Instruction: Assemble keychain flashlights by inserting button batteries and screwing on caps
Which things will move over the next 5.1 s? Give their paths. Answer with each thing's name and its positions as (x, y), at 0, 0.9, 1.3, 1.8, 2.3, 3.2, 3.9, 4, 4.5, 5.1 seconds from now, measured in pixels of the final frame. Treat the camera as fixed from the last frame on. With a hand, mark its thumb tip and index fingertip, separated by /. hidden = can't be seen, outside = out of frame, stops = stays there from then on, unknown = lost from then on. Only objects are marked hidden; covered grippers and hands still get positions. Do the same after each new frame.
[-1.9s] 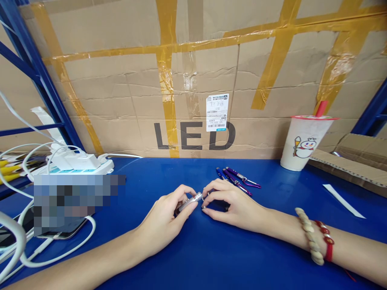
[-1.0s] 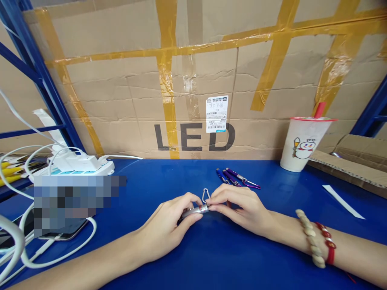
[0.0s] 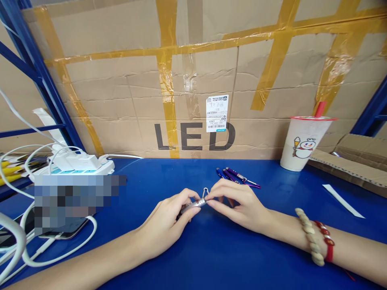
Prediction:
right hand: (212, 201)/(206, 200) (213, 188)/(211, 183) (212, 187)/(211, 183) (213, 187)/(210, 188) (212, 187)/(211, 193) (211, 191)/(210, 196) (213, 192)/(204, 186) (213, 192)/(204, 185) (214, 194)/(206, 192) (212, 194)/(206, 190)

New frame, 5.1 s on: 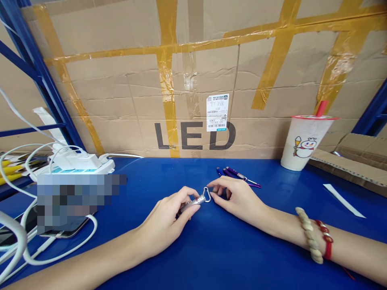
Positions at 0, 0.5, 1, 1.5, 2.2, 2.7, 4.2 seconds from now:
right hand: (213, 193)/(206, 190) (209, 193)/(208, 193) (210, 196)/(207, 196) (213, 206)/(207, 205) (212, 193)/(210, 197) (214, 192)/(205, 191) (210, 200)/(203, 191)

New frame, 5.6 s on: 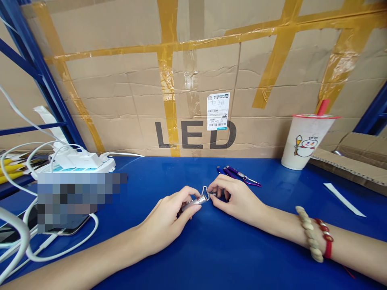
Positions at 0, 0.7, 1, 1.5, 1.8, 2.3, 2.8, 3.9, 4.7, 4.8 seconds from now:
right hand: (213, 195)/(208, 195) (206, 198)/(208, 198) (207, 197)/(208, 195) (211, 193)/(206, 191) (210, 191)/(204, 187) (208, 193)/(205, 190) (207, 195)/(205, 192) stops

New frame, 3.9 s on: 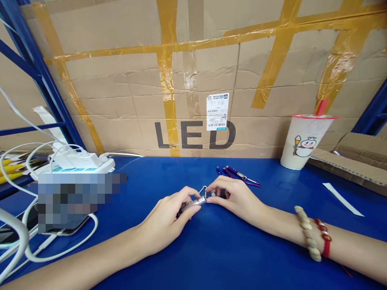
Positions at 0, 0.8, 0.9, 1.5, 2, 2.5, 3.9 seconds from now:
right hand: (206, 199)/(206, 194) (206, 199)/(206, 194) (206, 199)/(206, 194) (212, 190)/(205, 191) (214, 190)/(205, 191) (214, 192)/(207, 193) (212, 199)/(202, 193)

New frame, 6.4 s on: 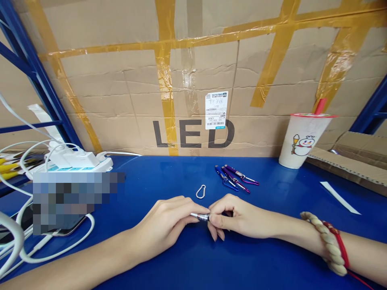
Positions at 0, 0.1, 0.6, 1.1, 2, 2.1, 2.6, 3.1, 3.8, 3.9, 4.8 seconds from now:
silver mini keychain flashlight: (197, 216) (197, 215) (192, 200) (193, 202) (193, 212) (193, 212) (193, 208) (194, 208) (192, 201) (193, 203) (193, 205)
left hand: (196, 215)/(208, 214) (196, 215)/(212, 213) (191, 201)/(203, 196) (192, 203)/(204, 201) (196, 212)/(201, 217) (196, 212)/(200, 217) (196, 211)/(207, 208) (195, 208)/(210, 201) (192, 203)/(204, 199) (193, 204)/(204, 202) (193, 204)/(202, 207)
right hand: (207, 219)/(211, 242) (205, 217)/(211, 241) (205, 199)/(203, 194) (205, 206)/(204, 200) (203, 209)/(209, 214) (202, 208)/(209, 213) (201, 209)/(211, 211) (202, 208)/(211, 210) (204, 199)/(209, 206) (203, 203)/(209, 207) (204, 207)/(206, 205)

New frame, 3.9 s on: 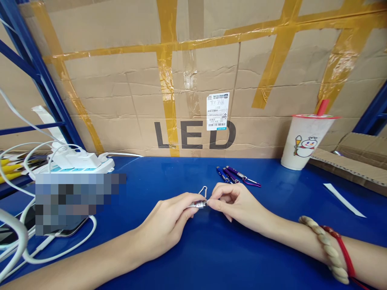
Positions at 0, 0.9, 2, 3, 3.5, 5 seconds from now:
silver mini keychain flashlight: (195, 205) (195, 207) (196, 213) (194, 213) (194, 211) (180, 196)
silver carabiner clip: (203, 193) (203, 193) (203, 193) (203, 193) (203, 193) (204, 205)
left hand: (195, 206)/(206, 204) (194, 205)/(204, 209) (198, 212)/(210, 213) (197, 213)/(200, 221) (198, 211)/(202, 214) (191, 198)/(183, 201)
right hand: (205, 205)/(210, 208) (206, 209)/(208, 207) (203, 220)/(217, 220) (201, 216)/(218, 221) (201, 209)/(217, 215) (204, 208)/(200, 208)

